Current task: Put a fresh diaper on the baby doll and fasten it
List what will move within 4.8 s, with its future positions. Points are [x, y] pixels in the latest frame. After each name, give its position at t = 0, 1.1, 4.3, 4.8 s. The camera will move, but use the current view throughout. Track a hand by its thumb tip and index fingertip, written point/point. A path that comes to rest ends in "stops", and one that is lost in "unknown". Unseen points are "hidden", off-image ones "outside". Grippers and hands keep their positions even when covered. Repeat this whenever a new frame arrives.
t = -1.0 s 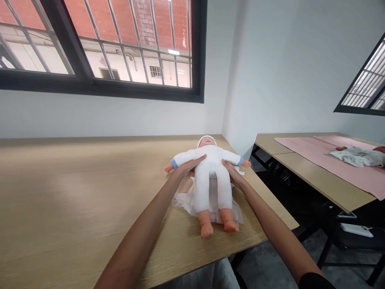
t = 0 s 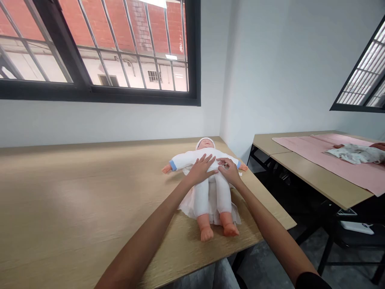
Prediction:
left hand: [218, 171]/[216, 158] [206, 165]/[208, 168] unknown
right hand: [221, 167]/[217, 161] [219, 166]/[218, 167] [235, 158]/[231, 164] [235, 158]/[232, 165]

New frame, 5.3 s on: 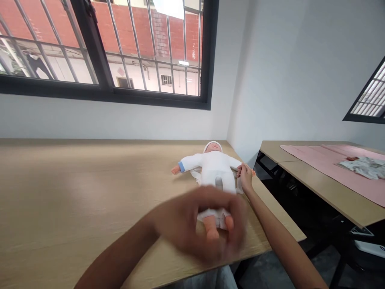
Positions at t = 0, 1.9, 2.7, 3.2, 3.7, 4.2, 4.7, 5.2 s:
right hand: [243, 164]/[239, 169] [249, 169]/[249, 170] [245, 171]/[246, 168] stops

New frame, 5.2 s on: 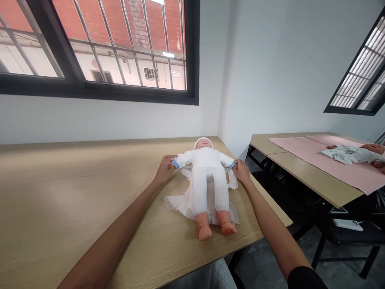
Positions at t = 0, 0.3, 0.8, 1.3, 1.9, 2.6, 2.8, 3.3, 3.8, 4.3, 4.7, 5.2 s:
left hand: [176, 166]/[178, 158] [176, 168]/[178, 159] [171, 162]/[169, 162] [168, 164]/[165, 165] [173, 165]/[170, 167] [170, 163]/[168, 166] stops
right hand: [235, 166]/[235, 161] [234, 167]/[235, 162] [239, 163]/[237, 161] [244, 162]/[242, 163] [236, 164]/[236, 163] [236, 164]/[236, 164] [237, 163]/[236, 164] [239, 162]/[239, 161] [239, 163]/[240, 161] [238, 163]/[238, 161] [234, 167]/[235, 162] [234, 168]/[235, 163]

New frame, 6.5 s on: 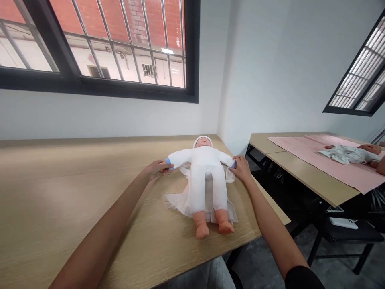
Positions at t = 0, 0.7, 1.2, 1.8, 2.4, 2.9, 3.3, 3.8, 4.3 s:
left hand: [176, 167]/[171, 166] [174, 162]/[172, 162] [175, 165]/[172, 163] [174, 166]/[173, 164] [173, 167]/[170, 164] [173, 168]/[169, 165] [177, 169]/[168, 157] [171, 168]/[173, 167] [172, 168]/[166, 172]

